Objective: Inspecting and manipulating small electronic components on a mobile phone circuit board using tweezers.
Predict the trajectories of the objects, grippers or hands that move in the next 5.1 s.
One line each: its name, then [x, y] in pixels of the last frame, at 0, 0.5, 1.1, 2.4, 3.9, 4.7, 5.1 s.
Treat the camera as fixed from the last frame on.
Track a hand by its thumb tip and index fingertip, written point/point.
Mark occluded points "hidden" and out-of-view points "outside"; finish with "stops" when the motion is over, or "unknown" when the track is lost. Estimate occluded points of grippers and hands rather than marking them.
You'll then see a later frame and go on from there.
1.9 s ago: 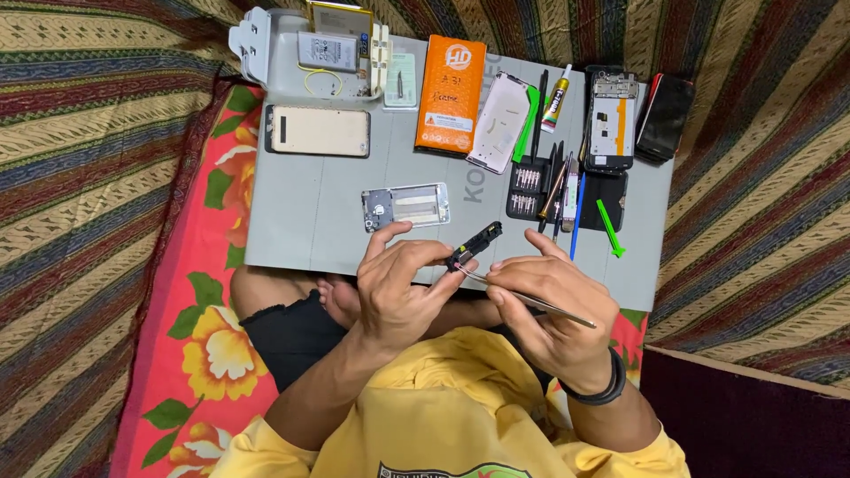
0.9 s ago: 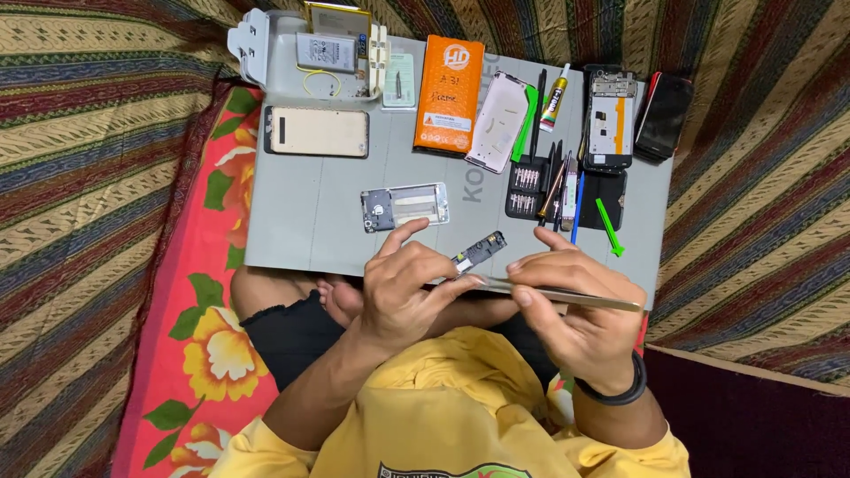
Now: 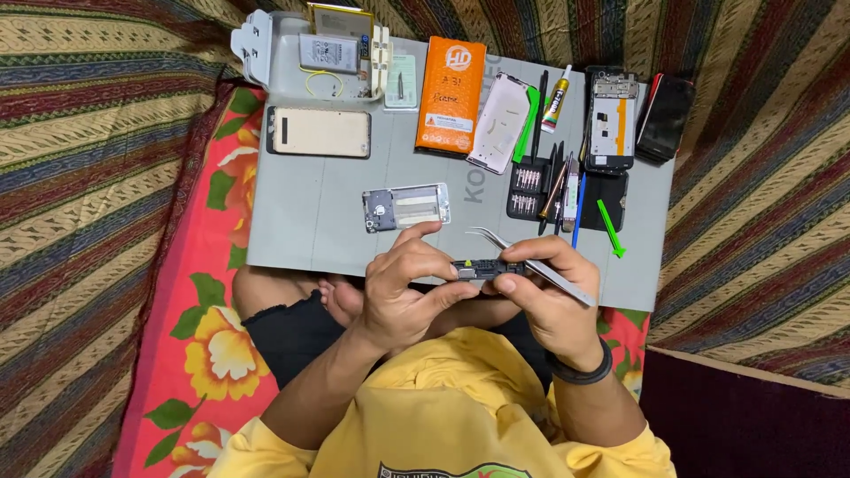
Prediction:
black phone speaker module: [487, 270] [486, 270] [486, 271] [495, 277] [495, 289] stops
curved metal tweezers: [537, 267] [540, 270] [542, 271] [556, 275] [546, 332] stops
left hand: [477, 288]/[455, 274] [463, 280]/[458, 278] [460, 277]/[455, 277] [471, 290]/[456, 262] [471, 307]/[459, 278] stops
right hand: [501, 276]/[509, 252] [502, 277]/[510, 255] [503, 278]/[514, 257] [582, 282]/[532, 268] [519, 337]/[536, 328] stops

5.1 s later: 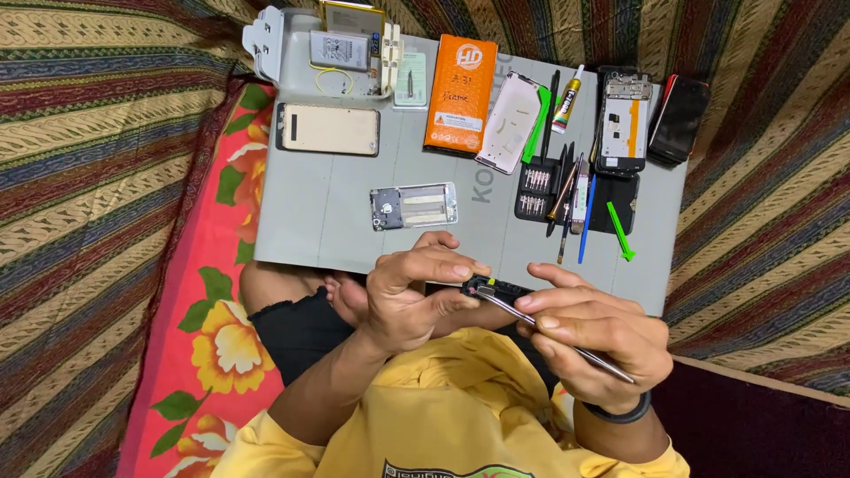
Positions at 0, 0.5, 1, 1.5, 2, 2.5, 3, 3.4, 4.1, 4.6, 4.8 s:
curved metal tweezers: [555, 336] [555, 339] [558, 334] [556, 336] [610, 304] [559, 290] [558, 285] [558, 289] [559, 291] [554, 289] [549, 283]
left hand: [475, 310]/[462, 285] [473, 314]/[461, 286] [476, 312]/[462, 285] [475, 311]/[462, 285] [477, 310]/[460, 275] [480, 310]/[463, 281] [482, 293]/[476, 279] [481, 285]/[477, 295] [478, 295]/[468, 293] [485, 305]/[474, 274] [487, 302]/[474, 272]
right hand: [531, 342]/[547, 331] [530, 345]/[547, 336] [538, 343]/[551, 331] [533, 343]/[547, 331] [598, 335]/[595, 306] [514, 307]/[538, 282] [510, 306]/[526, 281] [512, 309]/[525, 284] [510, 314]/[525, 289] [509, 309]/[523, 286] [509, 304]/[521, 278]

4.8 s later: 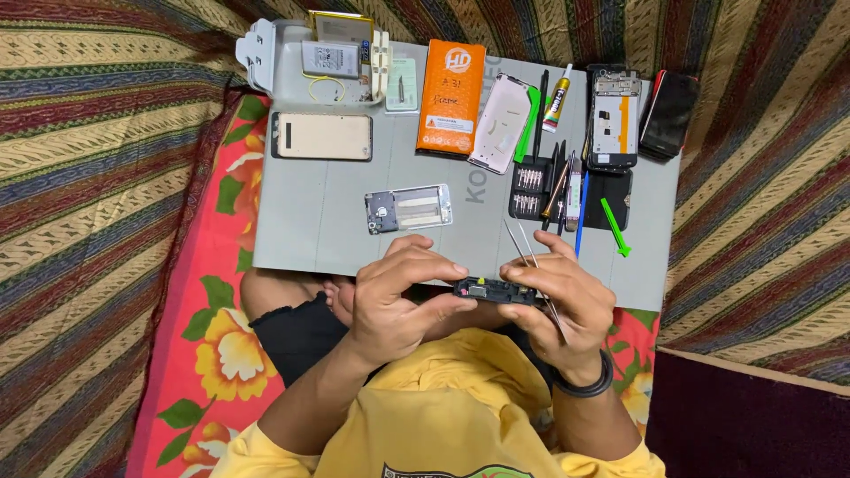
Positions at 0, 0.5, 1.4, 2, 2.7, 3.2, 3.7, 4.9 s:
black phone speaker module: [497, 291] [503, 290] [502, 293] [499, 289] [483, 277] [484, 275] [442, 250] [450, 255]
curved metal tweezers: [538, 280] [540, 282] [544, 288] [543, 284] hidden hidden hidden [491, 272]
left hand: [477, 300]/[463, 271] [489, 307]/[474, 274] [493, 303]/[475, 268] [486, 303]/[467, 269] [466, 296]/[443, 265] [464, 294]/[441, 262] [431, 270]/[406, 238] [438, 270]/[414, 239]
right hand: [500, 302]/[511, 276] [508, 302]/[518, 279] [508, 306]/[520, 281] [512, 303]/[523, 272] outside unknown

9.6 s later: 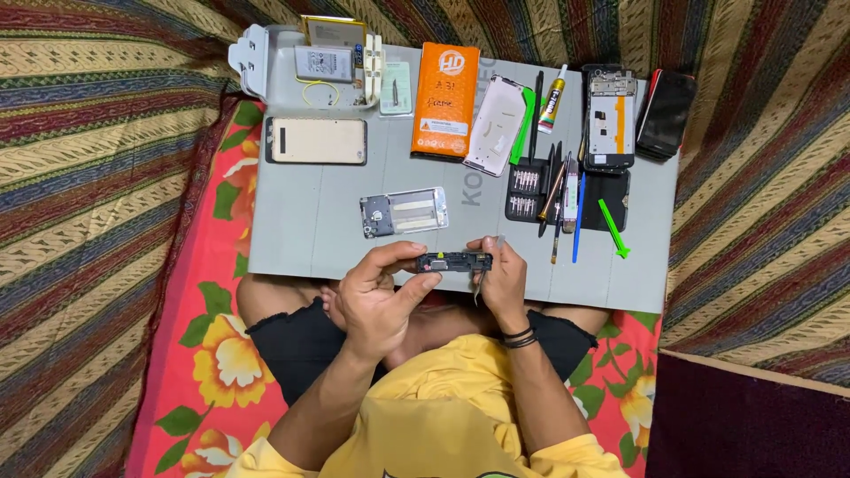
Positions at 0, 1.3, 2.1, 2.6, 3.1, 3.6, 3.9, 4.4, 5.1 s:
black phone speaker module: [453, 262] [464, 265] [467, 271] [467, 279] [472, 283] [475, 287] [478, 291] [477, 287] [441, 257]
curved metal tweezers: [481, 280] [479, 284] [565, 248] [583, 273] [585, 285] [572, 318] [561, 328] [563, 321] [563, 306]
left hand: [440, 280]/[420, 248] [450, 280]/[433, 250] [454, 288]/[436, 256] [453, 295]/[434, 261] [456, 299]/[440, 269] [458, 300]/[443, 270] [461, 302]/[445, 273] [460, 306]/[444, 270] [426, 276]/[404, 243]
right hand: [489, 238]/[468, 250] [490, 239]/[469, 250] [571, 242]/[569, 239] [599, 274]/[590, 260] [592, 291]/[590, 276] [574, 323]/[575, 312] [563, 338]/[566, 326] [563, 329]/[566, 318] [564, 311]/[567, 300]

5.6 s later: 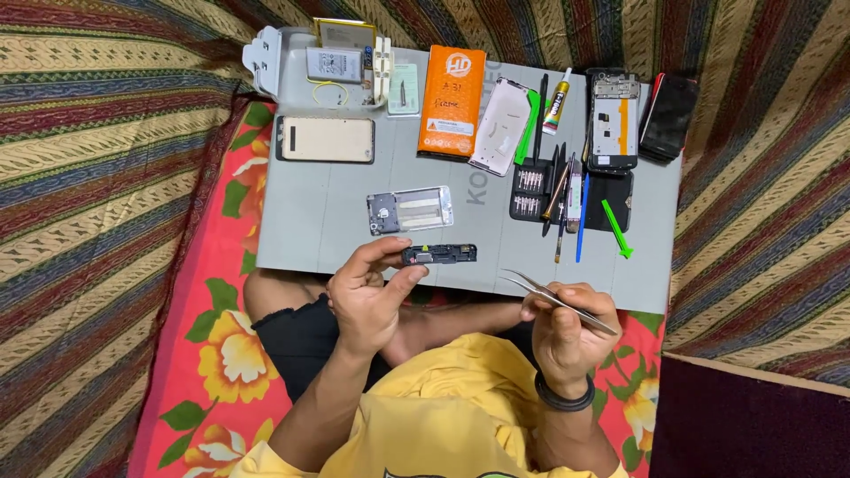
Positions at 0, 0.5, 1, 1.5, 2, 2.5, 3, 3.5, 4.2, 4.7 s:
left hand: [425, 271]/[403, 240] [430, 270]/[409, 241] [423, 268]/[403, 238] [419, 265]/[399, 236] [420, 267]/[400, 237] [426, 268]/[408, 240] [430, 271]/[412, 243] [434, 274]/[417, 245] [438, 280]/[419, 251] [438, 281]/[418, 252]

